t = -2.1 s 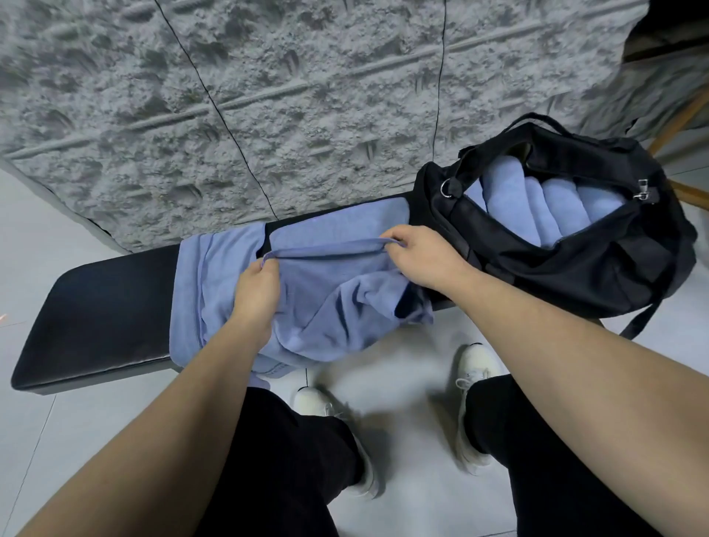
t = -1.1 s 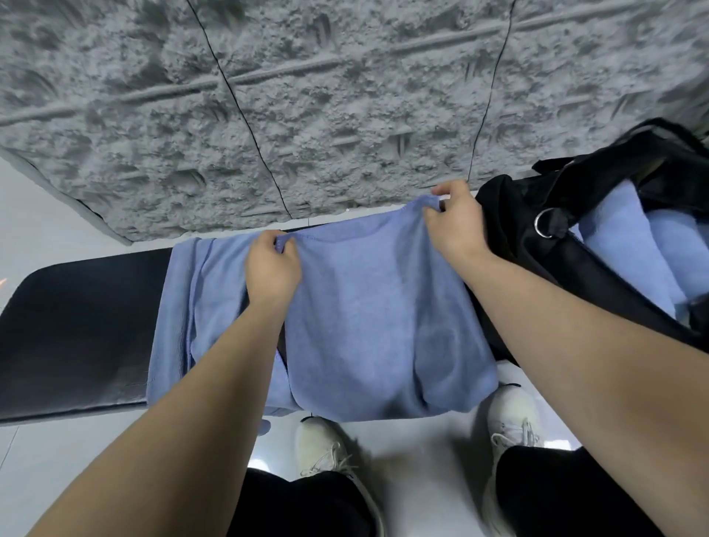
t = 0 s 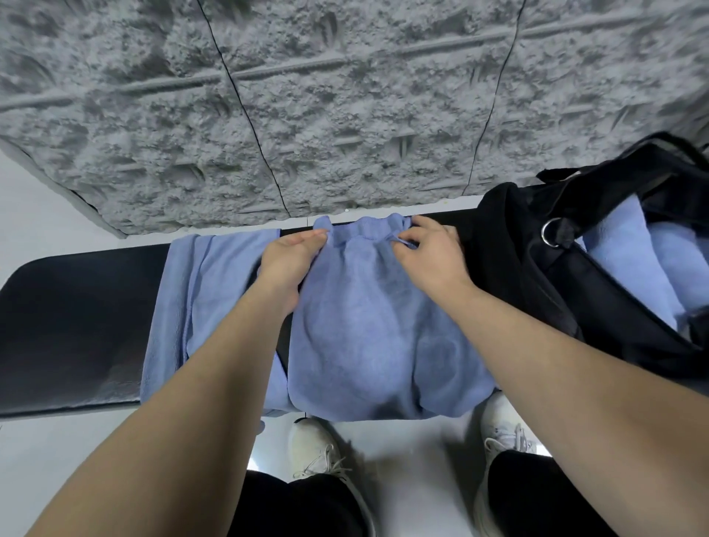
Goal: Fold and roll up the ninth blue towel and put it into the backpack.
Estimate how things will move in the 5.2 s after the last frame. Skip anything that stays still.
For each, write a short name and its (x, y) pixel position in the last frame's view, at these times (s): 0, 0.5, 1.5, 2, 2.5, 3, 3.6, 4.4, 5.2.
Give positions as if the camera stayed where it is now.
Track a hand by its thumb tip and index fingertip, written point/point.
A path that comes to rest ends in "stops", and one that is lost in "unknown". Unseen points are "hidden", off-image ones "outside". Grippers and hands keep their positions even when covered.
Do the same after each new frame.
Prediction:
blue towel: (374, 321) (377, 325) (382, 327) (388, 318) (388, 321) (395, 334) stops
left hand: (328, 236)/(330, 236) (353, 227)/(358, 220) (350, 230)/(351, 237) (326, 224)/(327, 230) (335, 228)/(345, 222) (361, 247)/(374, 223) (368, 252)/(377, 252) (357, 251)/(367, 246) (369, 247)/(377, 244)
right hand: (394, 239)/(391, 244) (371, 223)/(363, 225) (370, 220)/(371, 221) (435, 211)/(432, 221) (416, 220)/(433, 238) (380, 260)/(371, 263) (390, 245)/(380, 250) (383, 261)/(379, 253) (377, 252)/(370, 244)

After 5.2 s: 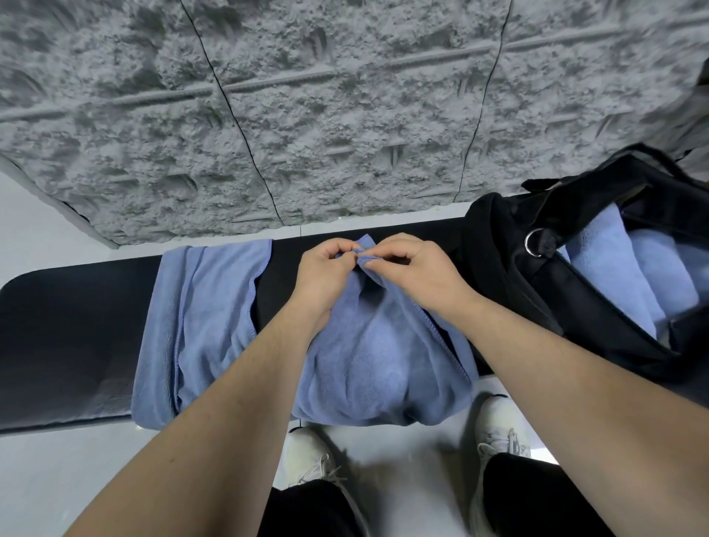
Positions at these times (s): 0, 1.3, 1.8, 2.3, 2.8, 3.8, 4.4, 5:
blue towel: (381, 343) (352, 368) (352, 374) (334, 258) (318, 107) (338, 402) (340, 359) (341, 341)
left hand: (359, 257)/(367, 255) (174, 274)/(188, 260) (126, 272)/(105, 285) (103, 103)/(112, 111) (94, 62)/(64, 65) (214, 420)/(220, 419) (242, 300)/(242, 306) (255, 288)/(247, 284)
right hand: (366, 263)/(359, 255) (521, 225)/(525, 246) (563, 190)/(548, 202) (556, 46)/(570, 43) (528, 40)/(528, 33) (494, 390)/(489, 405) (448, 295)/(443, 303) (420, 279)/(411, 285)

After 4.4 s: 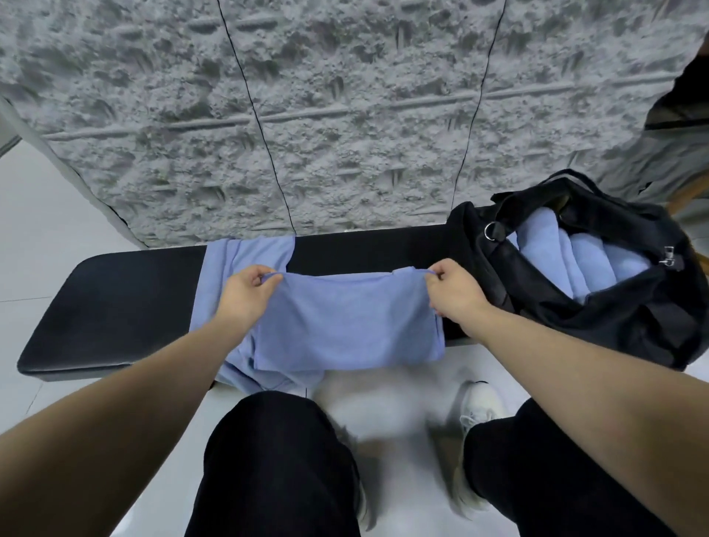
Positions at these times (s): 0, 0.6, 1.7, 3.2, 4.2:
blue towel: (349, 319) (348, 312) (354, 312) (352, 309) (366, 293)
left hand: (278, 272)/(277, 278) (284, 268)/(278, 266) (366, 269)/(372, 270) (380, 312)/(368, 290) (360, 284)/(357, 270)
right hand: (430, 273)/(426, 279) (411, 266)/(404, 271) (414, 262)/(412, 263) (385, 291)/(398, 287) (410, 284)/(415, 282)

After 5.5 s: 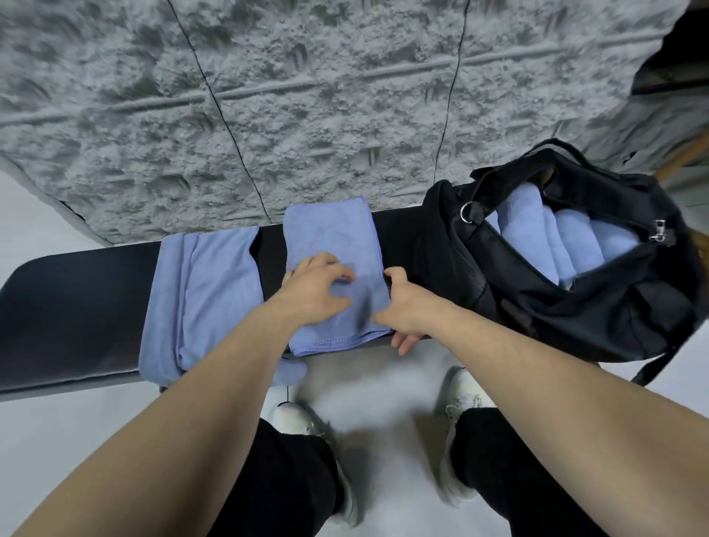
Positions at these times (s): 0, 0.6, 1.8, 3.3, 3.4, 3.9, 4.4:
left hand: (350, 302)/(355, 275) (345, 348)/(341, 320) (330, 322)/(343, 309) (338, 319)/(333, 315) (343, 321)/(331, 321) (345, 312)/(332, 320) (333, 301)/(335, 302)
right hand: (378, 312)/(384, 278) (363, 343)/(353, 314) (367, 315)/(359, 304) (368, 310)/(353, 301) (367, 315)/(352, 304) (367, 307)/(351, 308) (364, 303)/(341, 295)

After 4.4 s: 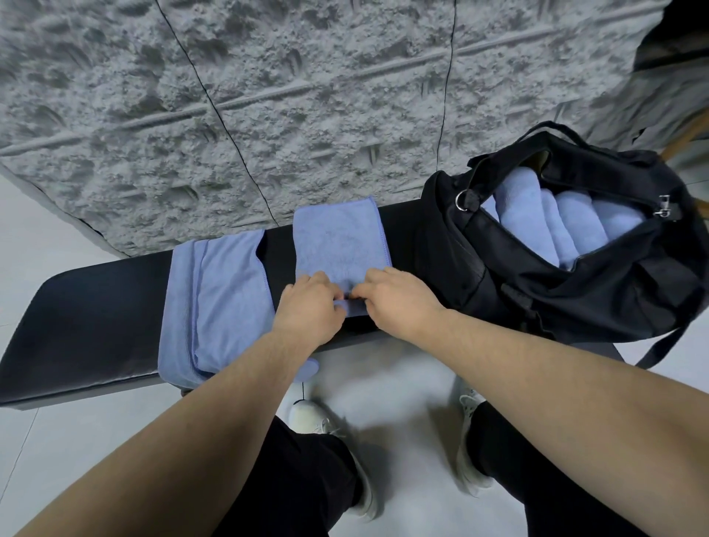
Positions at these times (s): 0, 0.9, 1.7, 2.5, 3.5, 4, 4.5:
left hand: (338, 295)/(340, 297) (333, 305)/(338, 290) (337, 297)/(340, 295) (333, 302)/(339, 290) (337, 301)/(338, 299) (325, 290)/(339, 283) (338, 305)/(340, 285)
right hand: (367, 295)/(345, 290) (376, 301)/(365, 295) (372, 298)/(359, 289) (370, 282)/(360, 278) (376, 305)/(366, 299) (374, 296)/(355, 282) (371, 292)/(360, 283)

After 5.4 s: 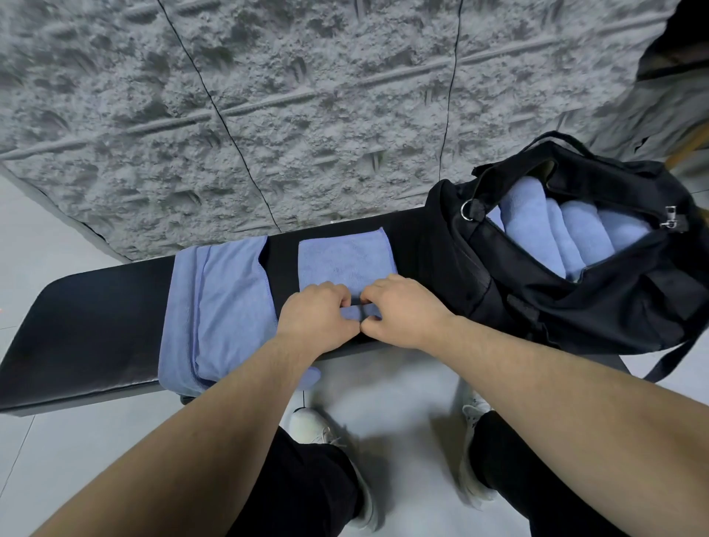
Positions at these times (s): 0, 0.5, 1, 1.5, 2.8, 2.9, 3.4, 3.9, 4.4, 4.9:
blue towel: (348, 277) (347, 275) (347, 274) (349, 276) (352, 296) (352, 298) (354, 296) (355, 297) (355, 306) (356, 308)
left hand: (360, 309)/(343, 310) (354, 302)/(344, 300) (339, 301)/(343, 293) (343, 311)/(343, 290) (348, 313)/(341, 311) (350, 315)/(345, 312) (349, 325)/(356, 299) (351, 311)/(353, 306) (357, 317)/(356, 309) (341, 303)/(350, 293)
right hand: (366, 316)/(365, 307) (366, 307)/(368, 300) (368, 289)/(357, 283) (371, 303)/(363, 289) (370, 310)/(363, 310) (370, 311)/(360, 310) (378, 297)/(363, 291) (367, 315)/(361, 298) (366, 315)/(367, 314) (367, 310)/(361, 295)

